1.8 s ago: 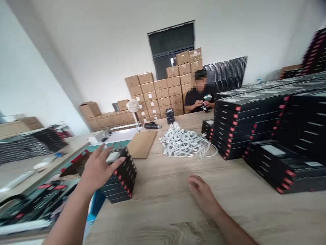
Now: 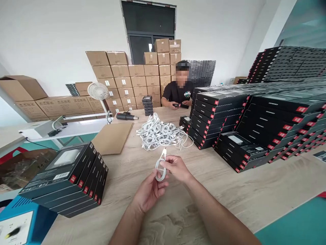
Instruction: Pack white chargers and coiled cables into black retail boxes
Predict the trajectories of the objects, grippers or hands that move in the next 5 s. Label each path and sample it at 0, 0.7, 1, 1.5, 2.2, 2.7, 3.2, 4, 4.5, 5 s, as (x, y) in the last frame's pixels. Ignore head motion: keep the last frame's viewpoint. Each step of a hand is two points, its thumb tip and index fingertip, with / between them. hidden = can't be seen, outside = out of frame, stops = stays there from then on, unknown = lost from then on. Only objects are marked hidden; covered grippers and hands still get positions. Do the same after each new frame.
coiled white cable: (161, 168) (157, 167) (154, 170) (156, 176) (152, 173) (149, 172) (147, 169) (245, 150) (217, 185) (204, 183)
black retail box: (241, 144) (241, 144) (241, 144) (241, 144) (241, 144) (241, 144) (241, 144) (237, 143) (213, 160) (149, 203)
white charger in clear tray: (235, 140) (235, 140) (235, 140) (235, 140) (235, 140) (235, 140) (235, 140) (233, 138) (207, 153) (152, 191)
left hand: (159, 169)/(160, 177) (152, 166)/(152, 179) (152, 166)/(151, 178) (156, 168)/(160, 178) (159, 173)/(157, 175) (157, 173)/(154, 174) (150, 169)/(152, 171) (162, 171)/(162, 170) (171, 170)/(178, 173) (150, 187)/(154, 182)
right hand: (160, 163)/(161, 166) (162, 165)/(165, 172) (161, 168)/(158, 173) (160, 165)/(157, 165) (163, 166)/(162, 166) (154, 165)/(156, 169) (157, 165)/(158, 167) (240, 151)/(241, 145) (214, 178)/(211, 171) (198, 169)/(197, 171)

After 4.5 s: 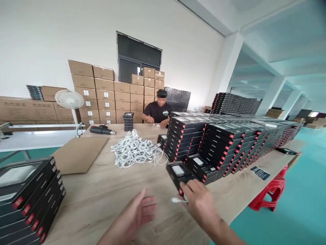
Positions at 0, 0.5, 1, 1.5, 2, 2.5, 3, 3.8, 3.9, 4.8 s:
coiled white cable: (182, 199) (174, 201) (179, 197) (179, 197) (179, 197) (176, 198) (174, 199) (143, 190) (142, 191) (137, 203)
black retail box: (181, 176) (114, 228) (117, 215) (127, 213) (108, 210) (81, 222) (80, 230) stops
white charger in clear tray: (178, 170) (120, 214) hidden hidden hidden (144, 196) (136, 185) (136, 186) (136, 185) (138, 189)
left hand: (144, 187)/(151, 191) (120, 208)/(125, 203) (132, 221)/(134, 190) (128, 231)/(142, 191) (126, 216)/(130, 186) (132, 185)/(131, 180) (136, 187)/(136, 182) (139, 191)/(135, 184) (139, 193)/(135, 184) (138, 197)/(137, 189)
right hand: (181, 193)/(179, 187) (170, 187)/(169, 190) (137, 206)/(134, 196) (142, 208)/(136, 193) (132, 201)/(137, 201) (155, 176)/(155, 180) (169, 195)/(173, 190) (150, 182)/(151, 181) (147, 185)/(148, 184) (145, 194)/(147, 192)

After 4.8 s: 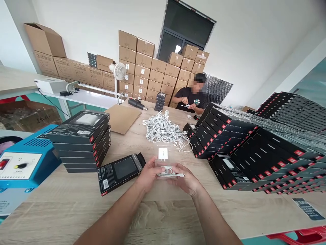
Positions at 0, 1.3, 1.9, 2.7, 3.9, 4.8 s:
coiled white cable: (168, 172) (166, 168) (167, 169) (164, 170) (160, 174) (160, 171)
white charger in clear tray: (164, 161) (162, 157) (161, 159) (159, 160) (158, 162) (156, 160)
left hand: (167, 168)/(165, 161) (166, 165)/(162, 159) (166, 164)/(165, 153) (165, 166)/(164, 153) (160, 168)/(162, 155) (161, 166)/(161, 153)
right hand: (173, 168)/(172, 167) (178, 163)/(179, 162) (174, 160)/(177, 160) (170, 156)/(172, 153) (167, 162)/(162, 154) (165, 165)/(162, 151)

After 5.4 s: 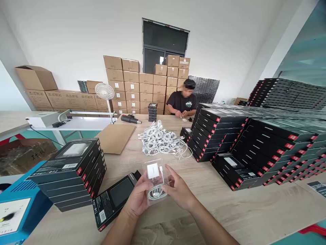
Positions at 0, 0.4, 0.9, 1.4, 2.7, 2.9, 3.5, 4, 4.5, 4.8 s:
coiled white cable: (157, 192) (163, 210) (168, 179) (157, 168) (165, 182) (167, 171) (167, 187) (167, 192) (168, 200) (168, 199)
black retail box: (117, 199) (117, 199) (128, 197) (137, 196) (155, 191) (156, 179) (161, 186) (159, 194) (160, 199) (160, 197)
white charger in clear tray: (155, 178) (166, 191) (176, 173) (167, 165) (172, 168) (165, 157) (159, 183) (157, 191) (157, 198) (158, 197)
left hand: (156, 186)/(160, 169) (164, 199)/(168, 175) (140, 197)/(141, 174) (147, 200)/(153, 176) (159, 195)/(162, 162) (161, 184)/(152, 155) (152, 177)/(148, 164) (146, 182)/(149, 177) (155, 184)/(159, 183) (151, 190)/(157, 186)
right hand: (161, 187)/(165, 165) (177, 178)/(175, 164) (188, 174)/(190, 172) (180, 168)/(182, 163) (175, 184)/(170, 176) (173, 167)/(168, 158) (176, 159)/(176, 160) (171, 180)/(174, 179) (170, 184)/(169, 185) (173, 189)/(167, 189)

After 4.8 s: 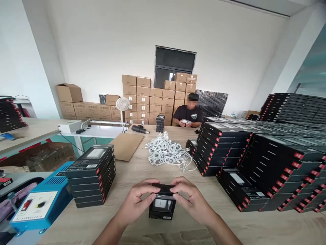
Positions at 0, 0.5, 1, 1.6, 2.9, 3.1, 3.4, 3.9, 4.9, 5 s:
black retail box: (162, 202) (162, 205) (162, 206) (168, 195) (92, 155) stops
white charger in clear tray: (161, 203) (161, 205) (161, 205) (167, 186) (94, 149) stops
left hand: (155, 194)/(161, 192) (157, 193)/(159, 191) (157, 197)/(161, 192) (164, 223)/(157, 186) (87, 167)/(90, 152) (88, 164)/(89, 146) (147, 179)/(148, 180) (145, 178)/(145, 177) (160, 183)/(162, 184) (159, 184)/(162, 188)
right hand: (174, 196)/(169, 195) (170, 197)/(162, 193) (172, 198)/(166, 193) (180, 182)/(176, 172) (174, 202)/(170, 203) (174, 202)/(170, 204) (162, 179)/(163, 185) unknown

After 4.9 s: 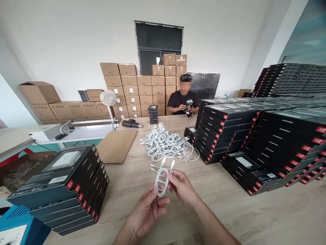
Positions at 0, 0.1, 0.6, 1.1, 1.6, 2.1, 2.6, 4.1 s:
coiled white cable: (162, 181) (163, 182) (161, 183) (161, 181) (169, 184) (168, 181) (161, 183) (163, 185)
left hand: (160, 188)/(163, 187) (159, 189)/(164, 192) (156, 183)/(158, 195) (156, 181)/(156, 193) (159, 185)/(166, 196) (163, 191)/(169, 194) (157, 191)/(162, 196) (159, 193)/(164, 196)
right hand: (167, 173)/(163, 176) (167, 174)/(163, 178) (169, 172)/(167, 182) (166, 177)/(161, 179) (179, 166)/(180, 171) (179, 166)/(179, 170) (177, 169)/(178, 171) (165, 174)/(166, 174)

